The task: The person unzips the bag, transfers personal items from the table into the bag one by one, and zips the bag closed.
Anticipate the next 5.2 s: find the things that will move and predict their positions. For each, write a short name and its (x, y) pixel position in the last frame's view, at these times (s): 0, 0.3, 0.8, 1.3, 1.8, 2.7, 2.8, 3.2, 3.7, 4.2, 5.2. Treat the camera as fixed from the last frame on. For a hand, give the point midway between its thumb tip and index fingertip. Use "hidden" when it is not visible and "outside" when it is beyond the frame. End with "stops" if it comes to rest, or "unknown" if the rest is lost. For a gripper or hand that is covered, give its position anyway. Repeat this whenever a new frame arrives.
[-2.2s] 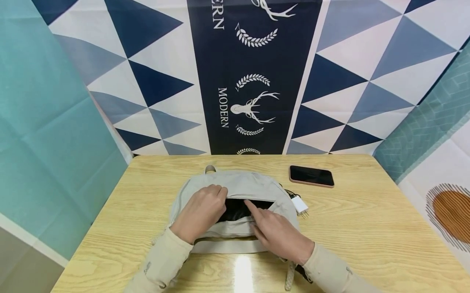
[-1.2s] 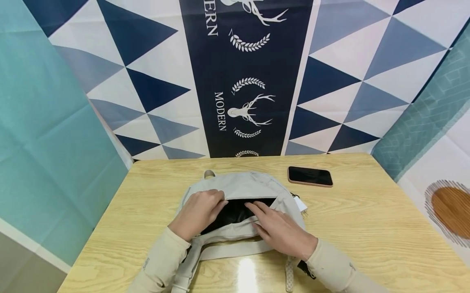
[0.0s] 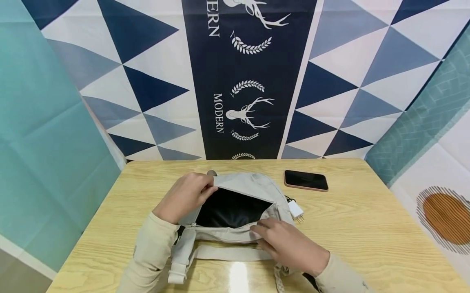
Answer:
smartphone in pink case: (305, 181) (305, 181) (305, 181) (301, 179) (302, 181) (301, 186) (300, 185) (302, 185) (303, 192) (316, 184) (308, 204)
right hand: (262, 236) (274, 217) (301, 192) (312, 178) (315, 183) (311, 189) (312, 190) (316, 189) (316, 194) (327, 189) (322, 212)

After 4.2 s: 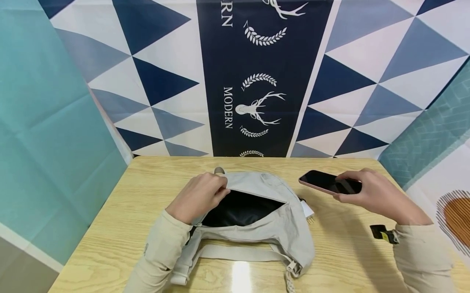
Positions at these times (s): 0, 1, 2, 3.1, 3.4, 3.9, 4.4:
light gray shoulder bag: (250, 212) (249, 210) (246, 210) (247, 196) (248, 195) (250, 192) (254, 191)
smartphone in pink case: (330, 183) (323, 203) (293, 217) (254, 220) (246, 218) (239, 214) (245, 213)
right hand: (342, 189) (337, 213) (310, 226) (270, 229) (262, 227) (258, 224) (254, 247)

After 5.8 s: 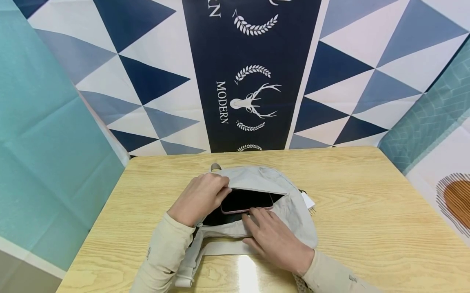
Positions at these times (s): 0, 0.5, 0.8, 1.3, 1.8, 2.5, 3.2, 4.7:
light gray shoulder bag: (253, 187) (254, 187) (254, 187) (254, 188) (253, 203) (255, 211) stops
white charger with black cable: (308, 201) (308, 201) (308, 201) (308, 201) (308, 201) (308, 201) (305, 196) (295, 187)
right hand: (250, 227) (250, 224) (253, 224) (253, 221) (266, 217) (307, 182) (308, 194) (296, 184)

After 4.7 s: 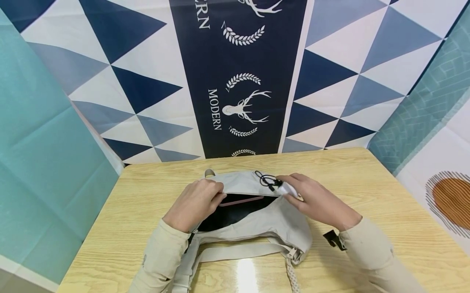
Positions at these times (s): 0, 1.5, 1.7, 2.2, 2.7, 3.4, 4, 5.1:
light gray shoulder bag: (248, 213) (246, 213) (245, 213) (244, 216) (245, 217) (245, 215) (247, 212) (239, 211)
white charger with black cable: (286, 189) (259, 214) (257, 213) (249, 207) (251, 206) (247, 199) (248, 201) hidden
left hand: (229, 200) (229, 199) (229, 199) (230, 198) (230, 198) (231, 199) (232, 204) (186, 225)
right hand: (289, 186) (270, 219) (271, 219) (266, 215) (263, 226) (259, 216) (249, 229) (219, 249)

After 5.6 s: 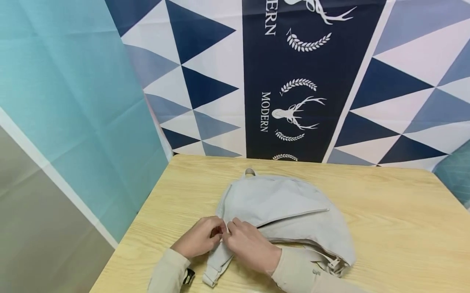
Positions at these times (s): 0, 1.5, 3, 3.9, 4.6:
left hand: (231, 236) (240, 239) (244, 243) (243, 246) unknown
right hand: (236, 238) (247, 233) (290, 223) (318, 215) unknown

